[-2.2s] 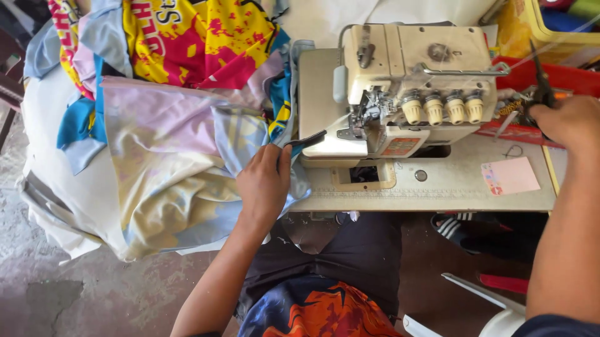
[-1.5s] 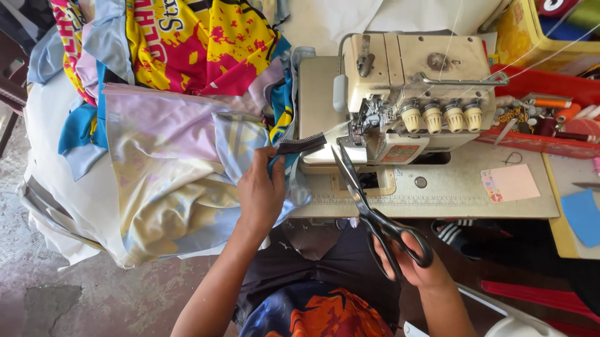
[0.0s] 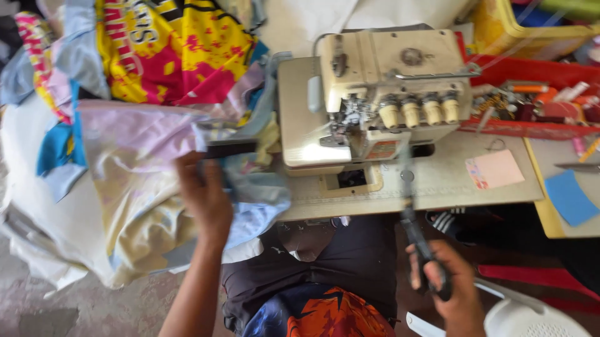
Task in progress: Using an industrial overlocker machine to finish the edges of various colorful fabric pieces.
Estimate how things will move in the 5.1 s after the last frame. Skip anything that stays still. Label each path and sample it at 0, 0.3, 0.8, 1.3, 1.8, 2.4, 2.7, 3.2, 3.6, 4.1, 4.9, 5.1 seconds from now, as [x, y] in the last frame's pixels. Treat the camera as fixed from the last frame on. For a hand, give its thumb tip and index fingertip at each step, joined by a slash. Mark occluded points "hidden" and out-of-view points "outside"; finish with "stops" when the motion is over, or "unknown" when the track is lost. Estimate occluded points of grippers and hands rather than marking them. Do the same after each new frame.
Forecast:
black-handled scissors: [417, 239] [523, 133] [514, 104] stops
pastel inside-out jersey: [164, 183] [176, 135] [291, 184] [354, 237] [329, 265] [310, 270] [294, 273] [296, 283] stops
yellow, pink and blue jersey with black trim: [169, 51] [169, 51] [169, 51] [169, 51] [168, 79] [200, 109] [193, 108] [183, 94] [193, 109] [206, 193] [128, 142] [224, 142]
left hand: [208, 164]/[204, 160] [54, 132]/[72, 167] outside [53, 151]/[47, 186] [94, 98]/[83, 101] [284, 151]/[281, 149] [207, 187]/[211, 169] [181, 136]/[178, 117] [172, 129]/[167, 126] [155, 202]/[161, 196] outside [243, 4]/outside
right hand: [428, 262]/[413, 251] [527, 162]/[533, 150] [482, 194]/[468, 140] [462, 273]/[443, 216] [362, 270]/[360, 244] [340, 262]/[332, 245] [300, 256]/[293, 240] [221, 148]/[216, 140] [253, 148]/[252, 148] [335, 187]/[329, 171] [252, 161]/[252, 156] [310, 181]/[319, 197]

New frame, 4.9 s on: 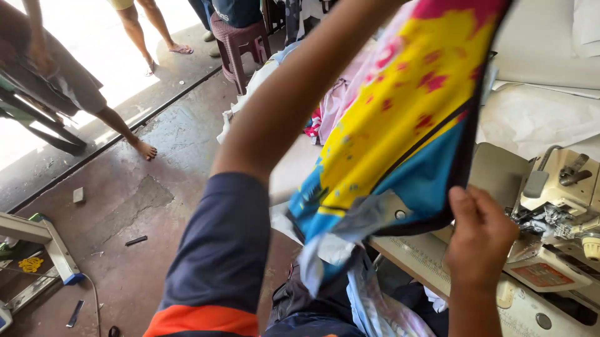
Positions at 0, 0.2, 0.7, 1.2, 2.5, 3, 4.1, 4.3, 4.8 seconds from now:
yellow, pink and blue jersey with black trim: [403, 131] [422, 170] [391, 211] [408, 212] [431, 226] [431, 221] [446, 212] [446, 211] [452, 207]
left hand: [461, 47]/[455, 47] [516, 94]/[526, 94] [479, 233]/[493, 229] [463, 248]/[486, 244] [474, 260]/[500, 254] [483, 247]/[505, 239] [489, 252]/[498, 240] [490, 253]/[499, 243] [487, 225]/[503, 218]
right hand: [454, 197]/[451, 193] [463, 246]/[461, 264] [455, 286]/[459, 279] [431, 282]/[426, 285] [465, 313]/[454, 313] [467, 305]/[456, 305] [462, 329]/[457, 324] [450, 329]/[442, 327] [459, 314]/[450, 312]

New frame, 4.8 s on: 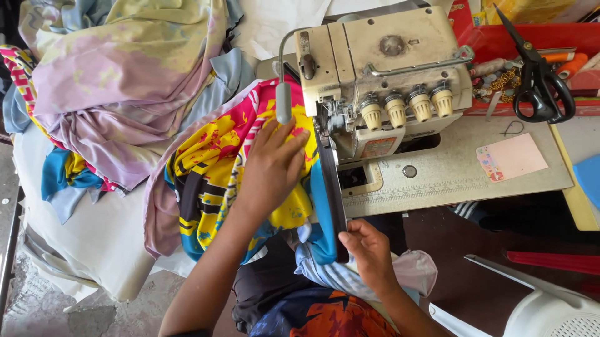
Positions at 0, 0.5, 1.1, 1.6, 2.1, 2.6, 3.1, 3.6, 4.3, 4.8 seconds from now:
yellow, pink and blue jersey with black trim: [244, 178] [240, 178] [246, 168] [242, 170] [235, 165] [234, 170] [231, 170] [208, 173] [233, 181] [231, 180]
left hand: [300, 151]/[306, 134] [258, 86]/[259, 75] [314, 174]/[311, 154] [299, 121]/[300, 104] [308, 141]/[306, 125] [307, 120]/[304, 107] [314, 220]/[306, 196] [254, 236]/[248, 248] [325, 227]/[323, 225] [315, 226]/[326, 194]
right hand: [343, 235]/[340, 237] [337, 220]/[336, 208] [346, 238]/[342, 237] [338, 211]/[334, 208] [334, 203]/[332, 202] [334, 172]/[334, 182] [352, 172]/[351, 171] [345, 204]/[330, 206] [336, 223]/[334, 207] [339, 228]/[338, 197]

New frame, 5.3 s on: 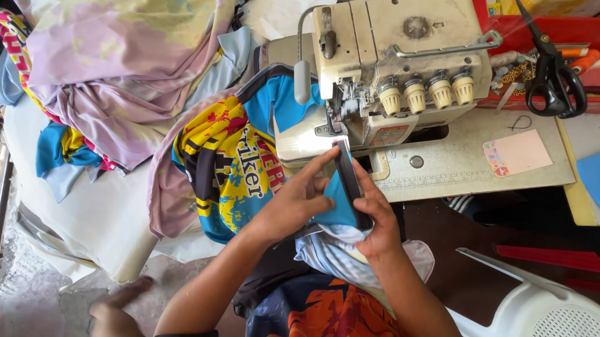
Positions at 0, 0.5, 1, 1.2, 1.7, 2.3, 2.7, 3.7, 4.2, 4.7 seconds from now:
yellow, pink and blue jersey with black trim: [239, 161] [237, 164] [231, 165] [232, 167] [226, 166] [225, 172] [220, 174] [225, 182] [231, 176] [238, 169]
left hand: [332, 206]/[339, 149] [319, 184]/[327, 150] [323, 199]/[320, 197] [324, 207]/[315, 195] [270, 215]/[271, 200] [294, 215]/[288, 197] [280, 217]/[277, 211] [228, 260]/[232, 242] [306, 172]/[317, 159] [323, 178]/[326, 164]
right hand: [357, 203]/[351, 159] [343, 189]/[362, 158] [340, 159]/[361, 132] [339, 156]/[360, 131] [339, 156]/[351, 135] [338, 159]/[345, 151] [309, 198]/[290, 189] [308, 228]/[301, 218] [330, 229]/[333, 208] [343, 233]/[341, 220]

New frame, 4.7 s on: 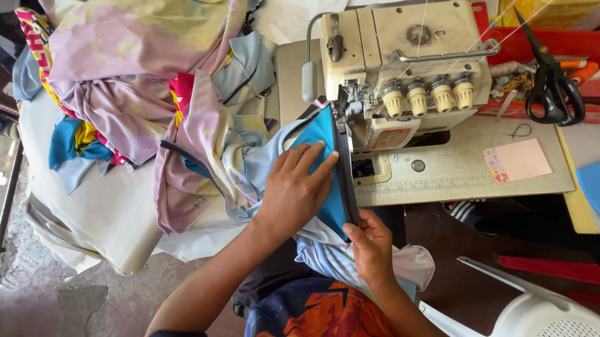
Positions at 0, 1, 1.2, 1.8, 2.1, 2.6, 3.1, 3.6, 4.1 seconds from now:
yellow, pink and blue jersey with black trim: [248, 159] [240, 151] [242, 150] [255, 167] [252, 160] [257, 157] [257, 141] [261, 157] [262, 158]
left hand: [330, 169]/[334, 155] [319, 105]/[315, 96] [328, 175]/[326, 173] [325, 261]/[328, 262] [344, 197]/[343, 188] [332, 161]/[336, 137] [326, 102]/[327, 87] [280, 173]/[265, 145] [337, 164]/[336, 142]
right hand: [347, 226]/[346, 214] [343, 167]/[345, 166] [339, 166]/[341, 167] [341, 171]/[344, 175] [347, 221]/[347, 223] [353, 230]/[351, 225] [347, 177]/[345, 175] [342, 194]/[341, 193] [354, 215]/[347, 209]

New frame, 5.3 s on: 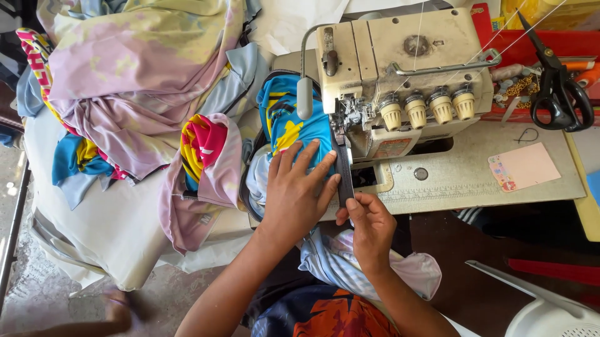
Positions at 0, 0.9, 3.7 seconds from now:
black-handled scissors: [556, 84] [556, 84] [360, 242]
yellow, pink and blue jersey with black trim: [255, 168] [247, 162] [205, 182]
left hand: [336, 175]/[334, 154] [330, 149]/[329, 128] [273, 159]/[259, 140]
right hand: [349, 199]/[343, 201] [347, 175]/[343, 184] [407, 252]/[377, 263]

